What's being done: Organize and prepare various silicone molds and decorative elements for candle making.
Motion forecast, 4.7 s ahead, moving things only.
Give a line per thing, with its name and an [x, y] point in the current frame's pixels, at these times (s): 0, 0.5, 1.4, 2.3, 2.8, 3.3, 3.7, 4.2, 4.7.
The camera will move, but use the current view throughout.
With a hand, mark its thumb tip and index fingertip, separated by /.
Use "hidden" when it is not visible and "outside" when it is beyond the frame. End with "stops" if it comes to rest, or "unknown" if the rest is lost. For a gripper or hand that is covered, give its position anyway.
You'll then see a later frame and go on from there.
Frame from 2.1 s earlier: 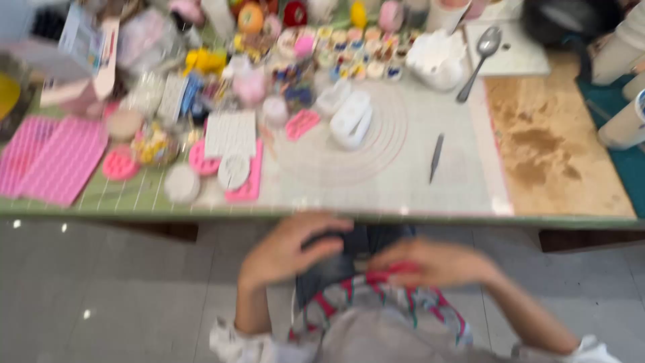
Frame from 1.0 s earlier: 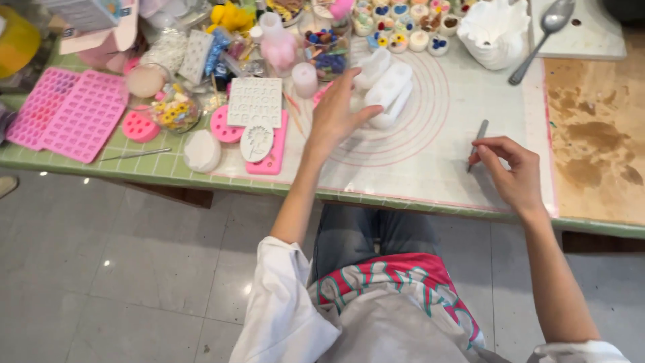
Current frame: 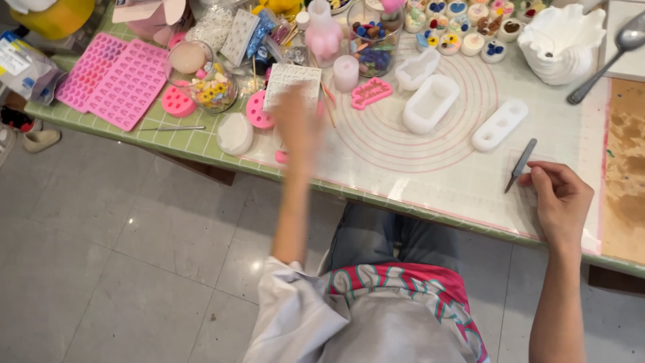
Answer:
white oblong three-hole mold: [500, 125] [490, 125] [558, 126] [552, 116] [549, 111] stops
white alphabet mold: [295, 87] [297, 83] [476, 140] [466, 145] stops
pink rectangular mold: [309, 139] [309, 139] [309, 139] [298, 125] [379, 151] [381, 138] stops
white oval flower mold: [298, 132] [298, 132] [298, 132] [291, 127] [369, 155] [378, 140] stops
left hand: [323, 104]/[307, 84] [279, 89]/[270, 67] [466, 143]/[461, 134] [304, 137]/[280, 115] [374, 175]/[366, 140] [307, 98]/[309, 81] [272, 39]/[266, 23] outside [268, 50]/[258, 24]
right hand: [537, 170]/[530, 168] [457, 140]/[527, 104] [562, 143]/[597, 111] [483, 130]/[506, 97] [457, 137]/[465, 114] [456, 133]/[460, 114] [423, 110]/[423, 91] [396, 89]/[393, 77] [382, 100]/[375, 90]

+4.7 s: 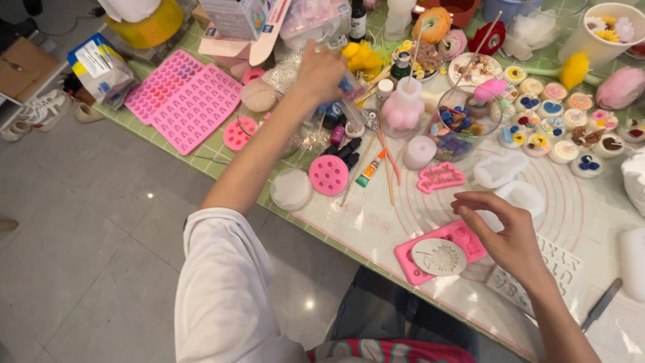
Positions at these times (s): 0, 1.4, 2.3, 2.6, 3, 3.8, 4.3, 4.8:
bag of blue glitter: [339, 91] [412, 119] [415, 170] [391, 158] [376, 155] [276, 65] outside outside
small jar with black lid: hidden hidden [356, 99] [359, 99] [334, 89] [256, 58] outside outside
left hand: [344, 101]/[342, 72] [403, 139]/[404, 106] [360, 116]/[360, 89] [360, 100]/[356, 88] [353, 78]/[342, 59] [245, 37]/[257, 13] outside outside
right hand: [463, 211]/[457, 196] [460, 211]/[460, 169] [425, 137]/[399, 143] [404, 118]/[380, 127] [386, 117]/[370, 121] [289, 8]/[252, 14] [282, 58]/[268, 66] [302, 79]/[288, 83]

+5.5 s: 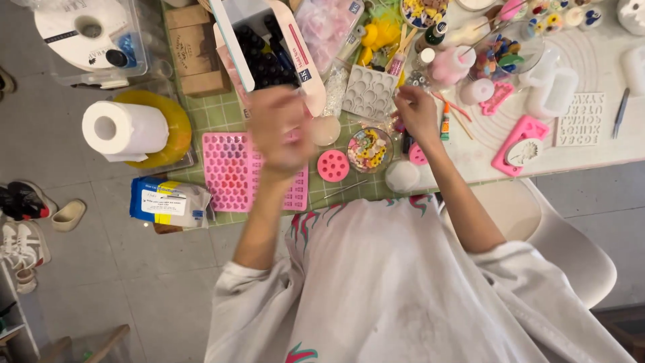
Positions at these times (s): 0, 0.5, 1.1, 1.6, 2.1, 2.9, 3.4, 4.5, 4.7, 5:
grey-white mold with round cavities: [370, 93] [367, 83] [452, 97] [466, 100] [471, 102] [479, 105] stops
zip bag of white pearl beads: [336, 89] hidden hidden [374, 55] [462, 95] [434, 148] [442, 138] [446, 109] [447, 108] [453, 100]
zip bag of iridescent white flakes: hidden hidden [381, 96] [381, 96] [389, 98] [403, 93] [393, 88] [442, 94] [451, 96] [459, 92]
left hand: [303, 108]/[302, 107] [339, 84]/[340, 61] [344, 77]/[346, 48] [360, 61]/[361, 53] [375, 99]/[361, 82] [391, 91]/[368, 85] [389, 98]/[366, 87] [426, 109]/[437, 85] [436, 95]/[436, 81] [454, 90]/[442, 86]
right hand: [395, 98]/[396, 90] [377, 91]/[400, 69] [473, 89]/[473, 84] [455, 105]/[474, 84] [477, 94]/[467, 83] [451, 145]/[433, 134] [463, 136]/[449, 125] [460, 101]/[434, 88] [449, 103]/[444, 88] [444, 107]/[445, 88]

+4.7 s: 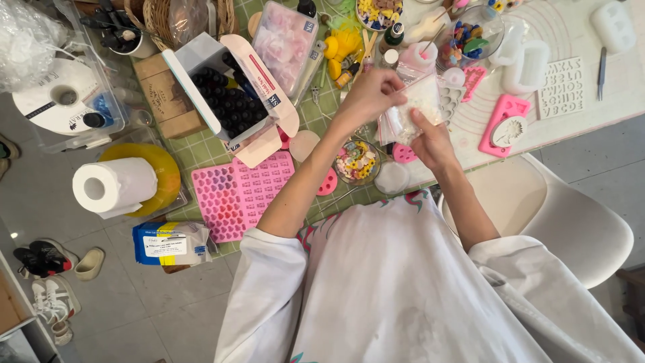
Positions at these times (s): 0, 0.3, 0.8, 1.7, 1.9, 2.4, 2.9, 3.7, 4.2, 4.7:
zip bag of white pearl beads: [415, 116] [419, 108] [425, 106] [433, 97] [427, 94] [413, 100] [401, 113] [426, 106] [464, 90] [449, 79]
zip bag of iridescent white flakes: [415, 105] [421, 101] [415, 101] [417, 85] [411, 81] [409, 88] [393, 101] [413, 105] [435, 109] [442, 111]
small zip bag of white bits: hidden hidden hidden hidden hidden [324, 104] [379, 165] [401, 116] [392, 151] [425, 128]
left hand: [401, 105]/[400, 91] [415, 100]/[404, 97] [413, 87]/[401, 84] [422, 95]/[415, 79] [415, 103]/[408, 93] [313, 98]/[314, 90] [362, 154]/[359, 148] [387, 122]/[386, 110] [369, 136]/[375, 117] [429, 115]/[427, 109]
right hand: [416, 111]/[409, 96] [411, 116]/[410, 97] [459, 104]/[423, 86] [433, 97]/[428, 85] [430, 96]/[418, 89] [441, 98]/[429, 79] [422, 117]/[422, 96] [432, 111]/[426, 99] [457, 91]/[454, 74] [435, 106]/[438, 84]

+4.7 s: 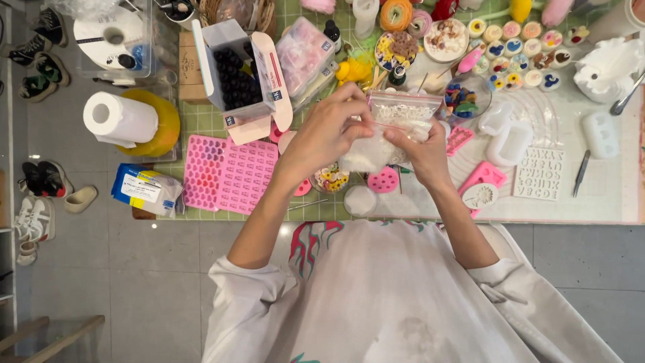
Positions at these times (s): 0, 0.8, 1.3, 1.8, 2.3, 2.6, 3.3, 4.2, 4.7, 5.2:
zip bag of white pearl beads: [403, 115] [405, 111] [404, 114] [432, 105] [435, 121] [436, 121] [433, 121] [400, 146] [419, 171] [424, 160]
zip bag of iridescent white flakes: [391, 139] [395, 133] [392, 134] [412, 117] [418, 140] [417, 140] [418, 137] [396, 154] [416, 176] [421, 165]
small zip bag of white bits: [371, 149] [384, 143] [382, 138] [368, 131] [402, 144] [403, 144] [404, 146] [397, 146] [418, 172] [422, 162]
small zip bag of pale sequins: [329, 146] [329, 146] [329, 146] [329, 146] [329, 146] [329, 146] [329, 146] [329, 146] [336, 152] [334, 131]
left hand: [368, 135]/[366, 128] [361, 123]/[366, 120] [371, 115]/[368, 109] [339, 128]/[353, 125] [387, 133]/[392, 106] [383, 126]/[388, 121] [390, 124]/[389, 121] [404, 120]/[406, 110] [328, 147]/[331, 144] [330, 135]/[323, 132]
right hand: [388, 135]/[394, 118] [398, 119]/[401, 109] [393, 123]/[398, 111] [445, 109]/[432, 98] [445, 126]/[430, 112] [447, 129]/[433, 119] [434, 135]/[427, 131] [431, 120]/[396, 116] [439, 156]/[426, 157] [443, 145]/[434, 142]

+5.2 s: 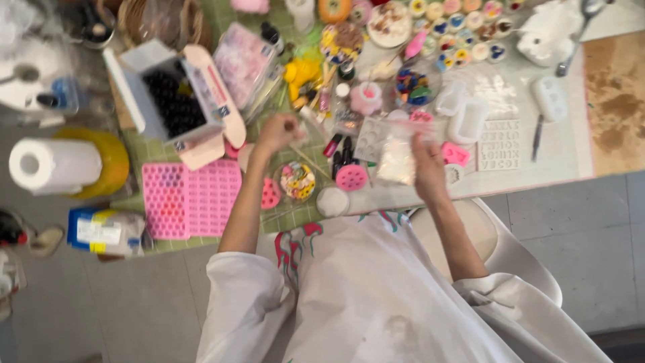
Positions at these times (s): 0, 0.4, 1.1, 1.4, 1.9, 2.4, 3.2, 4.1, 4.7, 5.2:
zip bag of white pearl beads: [400, 154] [374, 132] [399, 140] [410, 142] [413, 143] [406, 143] [201, 92] [6, 32] [51, 59] outside
zip bag of iridescent white flakes: [397, 159] [369, 137] [396, 146] [407, 148] [409, 149] [403, 148] [202, 100] [2, 37] [50, 66] outside
small zip bag of white bits: [398, 156] [370, 134] [397, 143] [408, 145] [411, 146] [404, 146] [201, 96] [4, 35] [50, 62] outside
small zip bag of pale sequins: [307, 131] [320, 115] [396, 145] [407, 149] [410, 150] [404, 150] [214, 97] [10, 37] [53, 66] outside
small pink glitter vial: [324, 101] [324, 101] [324, 101] [315, 98] [303, 95] [204, 103] [1, 120] outside [35, 83] hidden
small white-capped glitter bottle: [311, 122] [311, 122] [311, 122] [311, 122] [311, 122] [203, 118] [2, 110] [12, 99] [50, 90] hidden
left hand: [303, 134]/[296, 132] [312, 118]/[313, 114] [376, 106]/[374, 104] [336, 97]/[327, 80] [310, 104]/[306, 92] [306, 132]/[309, 123] [22, 117]/[7, 109] [2, 85]/[8, 86] [70, 98]/[41, 79] [187, 185]/[187, 178]
right hand: [418, 137]/[409, 135] [399, 115]/[388, 116] [418, 128]/[409, 127] [430, 132]/[420, 129] [430, 132]/[421, 129] [427, 130]/[421, 124] [256, 60]/[245, 47] [26, 25]/[17, 9] [46, 43]/[56, 5] [302, 81]/[302, 69]

